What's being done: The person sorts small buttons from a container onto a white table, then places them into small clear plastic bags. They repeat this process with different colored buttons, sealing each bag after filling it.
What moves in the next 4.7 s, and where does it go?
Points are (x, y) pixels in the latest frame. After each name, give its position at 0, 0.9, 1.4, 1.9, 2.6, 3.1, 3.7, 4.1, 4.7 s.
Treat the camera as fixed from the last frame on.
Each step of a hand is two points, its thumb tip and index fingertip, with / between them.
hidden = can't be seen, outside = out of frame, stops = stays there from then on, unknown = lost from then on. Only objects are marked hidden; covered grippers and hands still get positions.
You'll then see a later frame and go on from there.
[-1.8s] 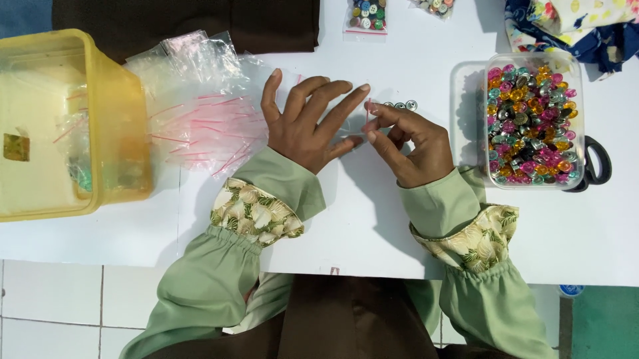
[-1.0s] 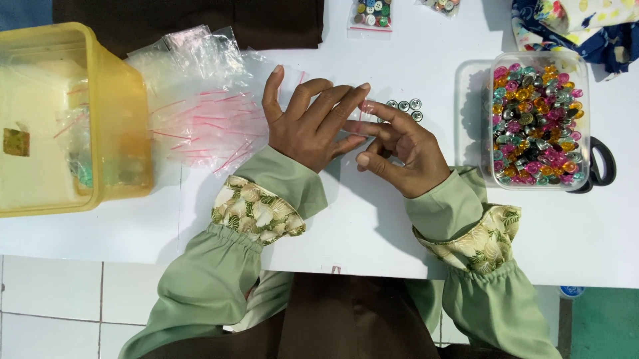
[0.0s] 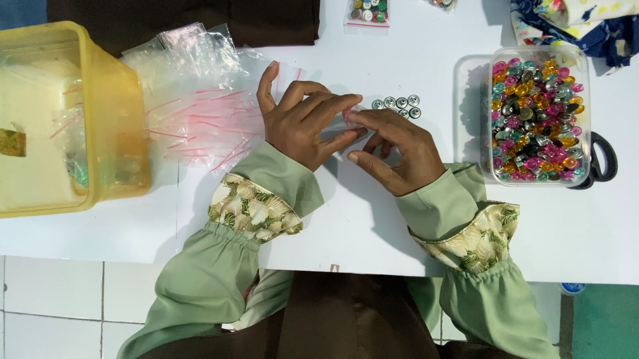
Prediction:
small clear zip bag with red strip: (341, 121) (351, 126) (354, 128) (356, 128) (355, 132) (353, 126) stops
round silver button: (413, 100) (409, 109) (412, 111) (414, 113) (376, 127) hidden hidden hidden hidden
round silver button: (414, 113) hidden hidden hidden hidden (412, 121) (402, 116) hidden hidden
left hand: (363, 119)/(357, 96) (375, 143)/(369, 100) (377, 151)/(373, 107) (379, 150)/(375, 107) (381, 152)/(378, 109) (376, 146)/(372, 103) stops
right hand: (350, 156)/(350, 117) (421, 113)/(409, 99) (423, 107)/(409, 105) (426, 106)/(413, 104) (383, 125)/(384, 121) (424, 120)/(417, 115) (409, 107)/(406, 105) (408, 104)/(400, 96) (411, 114)/(405, 105)

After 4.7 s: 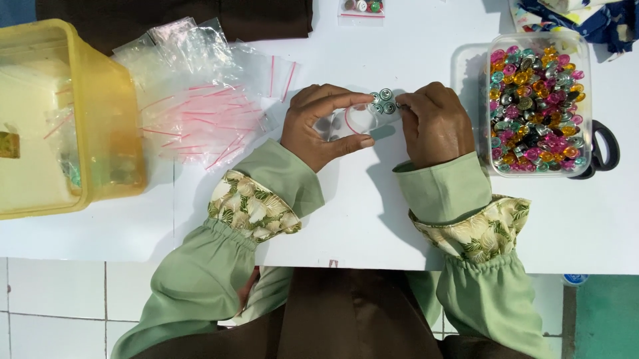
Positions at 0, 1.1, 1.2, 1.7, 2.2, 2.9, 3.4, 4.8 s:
round silver button: (397, 102) (400, 107) (401, 103) (384, 112) hidden hidden hidden hidden
right hand: (409, 107)/(402, 98) (411, 103)/(407, 101) (407, 97)/(406, 95) (393, 105)/(389, 98) (379, 132)/(374, 130) (389, 109)/(382, 104) (390, 114)/(384, 116) (376, 115)/(366, 99)

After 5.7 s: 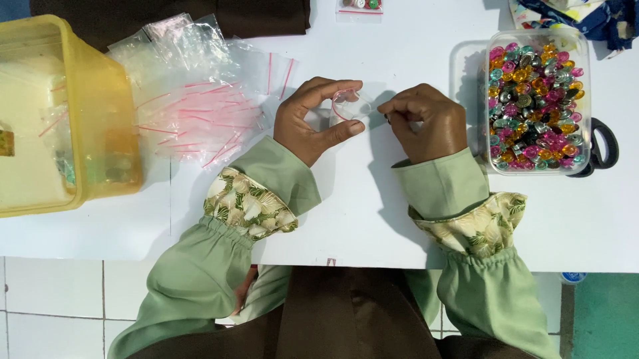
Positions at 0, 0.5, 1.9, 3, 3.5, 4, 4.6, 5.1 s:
small clear zip bag with red strip: (341, 107) (351, 124) (370, 80) (388, 84) (386, 90) (377, 88) (371, 93) (362, 114)
left hand: (364, 128)/(356, 85) (375, 146)/(371, 99) (366, 125)/(357, 92) (364, 117)/(362, 90) (359, 115)/(358, 97) (361, 120)/(358, 105) (363, 116)/(359, 100) (353, 104)/(354, 99)
right hand: (394, 110)/(386, 108) (391, 114)/(395, 105) (364, 124)/(371, 100) (365, 119)/(371, 100) (361, 129)/(372, 107) (361, 126)/(369, 112) (376, 110)/(379, 110) (383, 103)/(383, 99)

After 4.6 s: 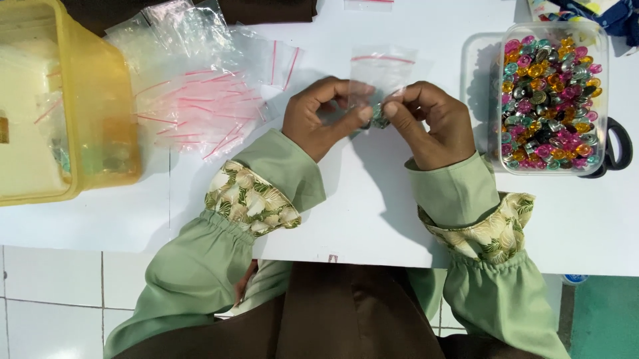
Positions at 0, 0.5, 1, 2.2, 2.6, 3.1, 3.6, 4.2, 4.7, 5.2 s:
small clear zip bag with red strip: (379, 87) (369, 108) (370, 105) (386, 84) (368, 75) (368, 80) (377, 86) (371, 97) (374, 99) (379, 87)
left hand: (371, 111)/(366, 94) (361, 98)/(362, 92) (361, 97)/(360, 103) (382, 133)/(376, 83) (364, 110)/(370, 81) (373, 112)/(369, 85) (365, 110)/(367, 74) (359, 102)/(368, 83) (359, 101)/(366, 84) (365, 113)/(369, 81)
right hand: (385, 104)/(387, 105) (393, 97)/(392, 94) (393, 97)/(390, 97) (394, 99)/(390, 87) (408, 89)/(406, 76) (377, 110)/(386, 100) (376, 116)/(379, 108) (365, 132)/(367, 120) (368, 126)/(372, 118) (376, 121)/(379, 95)

